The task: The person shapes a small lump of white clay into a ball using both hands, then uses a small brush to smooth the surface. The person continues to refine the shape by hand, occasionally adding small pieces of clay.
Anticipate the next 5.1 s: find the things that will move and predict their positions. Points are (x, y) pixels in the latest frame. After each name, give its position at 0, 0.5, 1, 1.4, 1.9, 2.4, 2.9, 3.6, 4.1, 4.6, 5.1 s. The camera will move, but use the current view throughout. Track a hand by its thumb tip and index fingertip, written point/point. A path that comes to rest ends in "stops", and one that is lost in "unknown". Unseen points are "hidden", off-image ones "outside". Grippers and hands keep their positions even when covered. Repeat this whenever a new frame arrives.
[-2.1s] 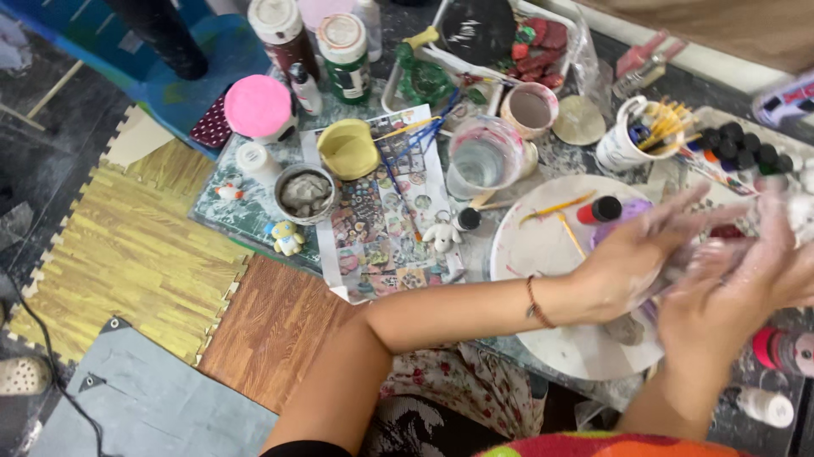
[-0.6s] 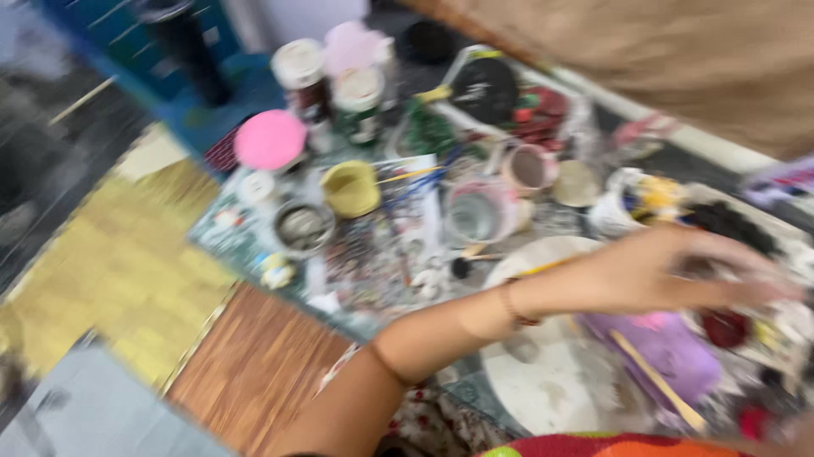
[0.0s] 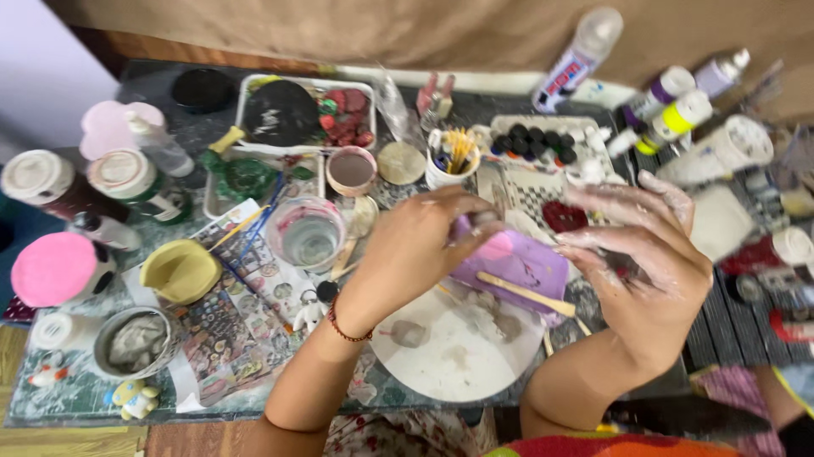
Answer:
white clay ball: (485, 222) (489, 257) (489, 257) (491, 259) (493, 258) (496, 264) (495, 264) (495, 265) (494, 264) (523, 250) (534, 231)
purple plastic tray: (511, 264) (511, 264) (511, 264) (511, 264) (511, 264) (511, 264) (529, 269) (532, 273) (535, 282) (537, 311) (537, 311)
wooden sculpting tool: (525, 293) (525, 293) (525, 293) (525, 293) (525, 293) (525, 293) (531, 303) (534, 309) (535, 313) (535, 335) (535, 335)
left hand: (495, 233)/(488, 222) (487, 269)/(469, 259) (486, 267)/(473, 257) (487, 270)/(473, 260) (490, 270)/(472, 260) (489, 274)/(476, 264) (490, 274)/(476, 264) (493, 274)/(478, 263) (488, 273)/(477, 262) (513, 268)/(541, 236) (542, 242)/(536, 219)
right hand: (551, 255)/(571, 228) (488, 347)/(524, 311) (509, 342)/(527, 328) (504, 354)/(543, 320) (533, 350)/(543, 348) (512, 345)/(529, 336) (497, 352)/(534, 316) (484, 345)/(512, 333) (497, 348)/(520, 339) (502, 365)/(549, 304) (585, 229)/(568, 201)

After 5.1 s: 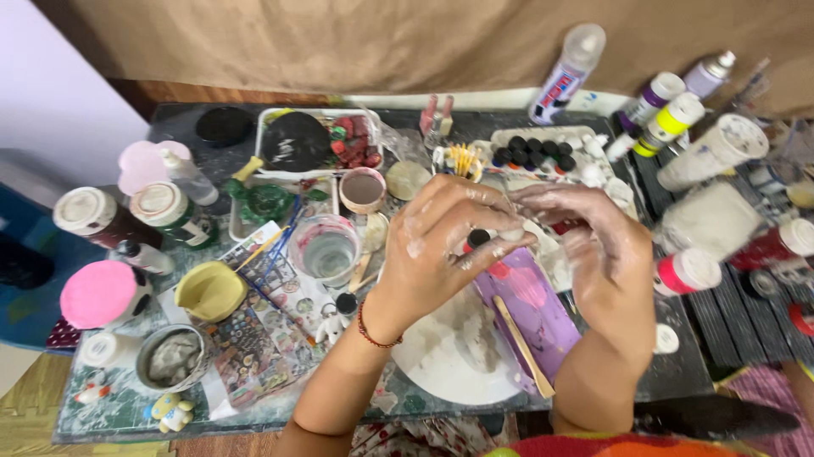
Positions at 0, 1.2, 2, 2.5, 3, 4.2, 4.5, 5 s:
white clay ball: (511, 234) (550, 257) (553, 262) (547, 251) (542, 251) (549, 259) (546, 264) hidden
small white clay piece: hidden (581, 265) (591, 276) (586, 271) hidden (578, 272) (573, 275) (546, 317)
left hand: (521, 244)/(511, 222) (538, 283)/(553, 229) (544, 273)/(553, 202) (539, 263)/(540, 202) (534, 264)/(539, 199) (534, 265)/(532, 194) (533, 276)/(536, 201) (529, 294)/(508, 190)
right hand: (561, 230)/(545, 205) (549, 299)/(579, 256) (537, 291)/(568, 254) (532, 285)/(560, 241) (539, 272)/(561, 243) (533, 285)/(554, 247) (530, 290)/(544, 250) (533, 288)/(541, 252)

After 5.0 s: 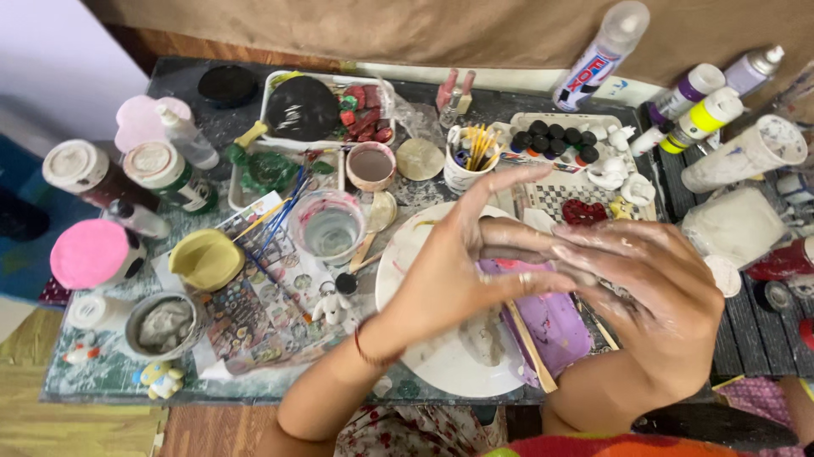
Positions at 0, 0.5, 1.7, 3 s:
white clay ball: hidden hidden (352, 312) (359, 334)
small white clay piece: (561, 312) (540, 332) (408, 312) (390, 326)
left hand: (556, 288)/(543, 173) (441, 308)/(437, 260) (372, 331)/(359, 292) (369, 359)/(356, 310)
right hand: (558, 282)/(572, 244) (541, 315)/(519, 318) (414, 328)/(420, 305) (401, 334)/(395, 316)

